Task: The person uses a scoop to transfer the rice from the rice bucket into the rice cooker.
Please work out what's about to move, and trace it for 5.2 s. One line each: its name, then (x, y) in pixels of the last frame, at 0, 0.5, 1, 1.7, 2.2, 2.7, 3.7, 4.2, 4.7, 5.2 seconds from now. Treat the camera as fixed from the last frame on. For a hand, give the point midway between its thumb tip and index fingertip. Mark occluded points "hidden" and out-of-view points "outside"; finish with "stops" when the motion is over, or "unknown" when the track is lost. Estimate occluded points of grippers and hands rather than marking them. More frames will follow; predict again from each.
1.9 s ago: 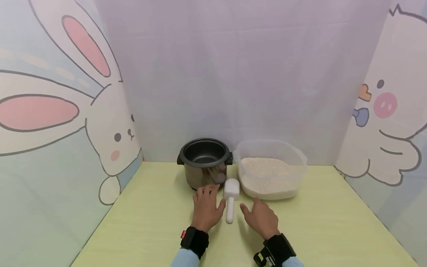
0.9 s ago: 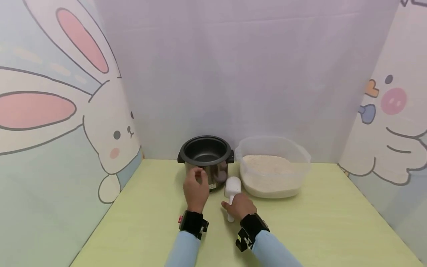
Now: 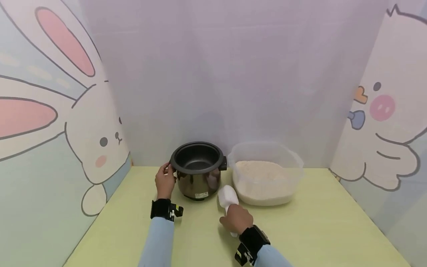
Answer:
white plastic rice scoop: (229, 201) (230, 200) (240, 161) (269, 152) (270, 156) (270, 163) (258, 169) (253, 172) stops
right hand: (230, 218) (240, 213) (248, 179) (275, 165) (275, 166) (275, 173) (264, 177) (259, 179) (258, 178) (255, 174)

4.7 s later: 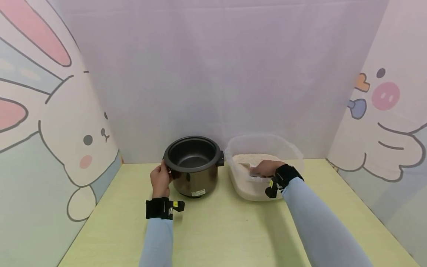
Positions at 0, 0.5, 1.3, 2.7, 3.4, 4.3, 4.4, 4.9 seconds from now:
white plastic rice scoop: (248, 168) (250, 166) (254, 153) (225, 135) (216, 135) stops
right hand: (257, 174) (254, 169) (261, 158) (229, 142) (219, 144) (218, 146) stops

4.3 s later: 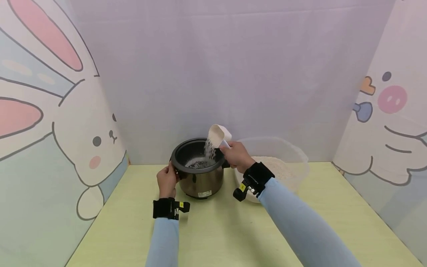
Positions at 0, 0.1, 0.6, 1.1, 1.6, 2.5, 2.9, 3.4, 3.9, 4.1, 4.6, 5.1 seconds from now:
white plastic rice scoop: (220, 137) (220, 137) (219, 138) (218, 138) (214, 138) (222, 135) (244, 137) (266, 148) (274, 157) (270, 162) (266, 166) hidden
right hand: (223, 148) (223, 147) (223, 151) (223, 151) (222, 152) (230, 149) (251, 152) (274, 161) (282, 171) (282, 173) (279, 173) unknown

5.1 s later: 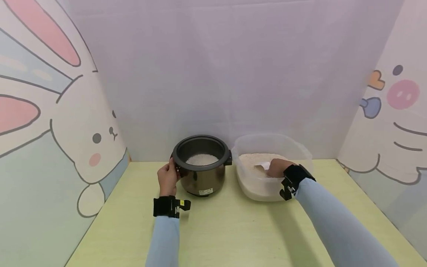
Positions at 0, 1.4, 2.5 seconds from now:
white plastic rice scoop: hidden (262, 148) (224, 133)

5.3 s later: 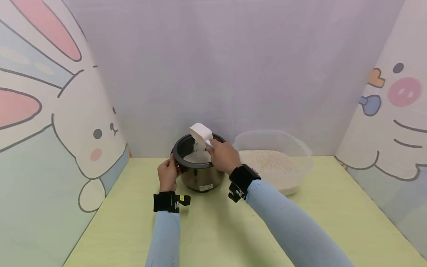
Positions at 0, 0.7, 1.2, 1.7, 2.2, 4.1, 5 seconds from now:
white plastic rice scoop: (202, 135) (202, 138) (224, 130) (265, 136) (280, 153) (264, 163) (255, 158)
right hand: (211, 146) (215, 150) (232, 143) (271, 149) (290, 164) (270, 169) (258, 165)

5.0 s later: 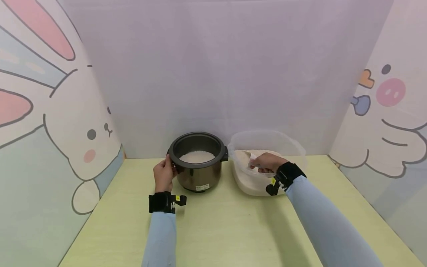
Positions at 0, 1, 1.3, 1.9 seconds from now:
white plastic rice scoop: (251, 158) (253, 145) (254, 139) (234, 127)
right hand: (253, 164) (260, 151) (259, 145) (236, 135)

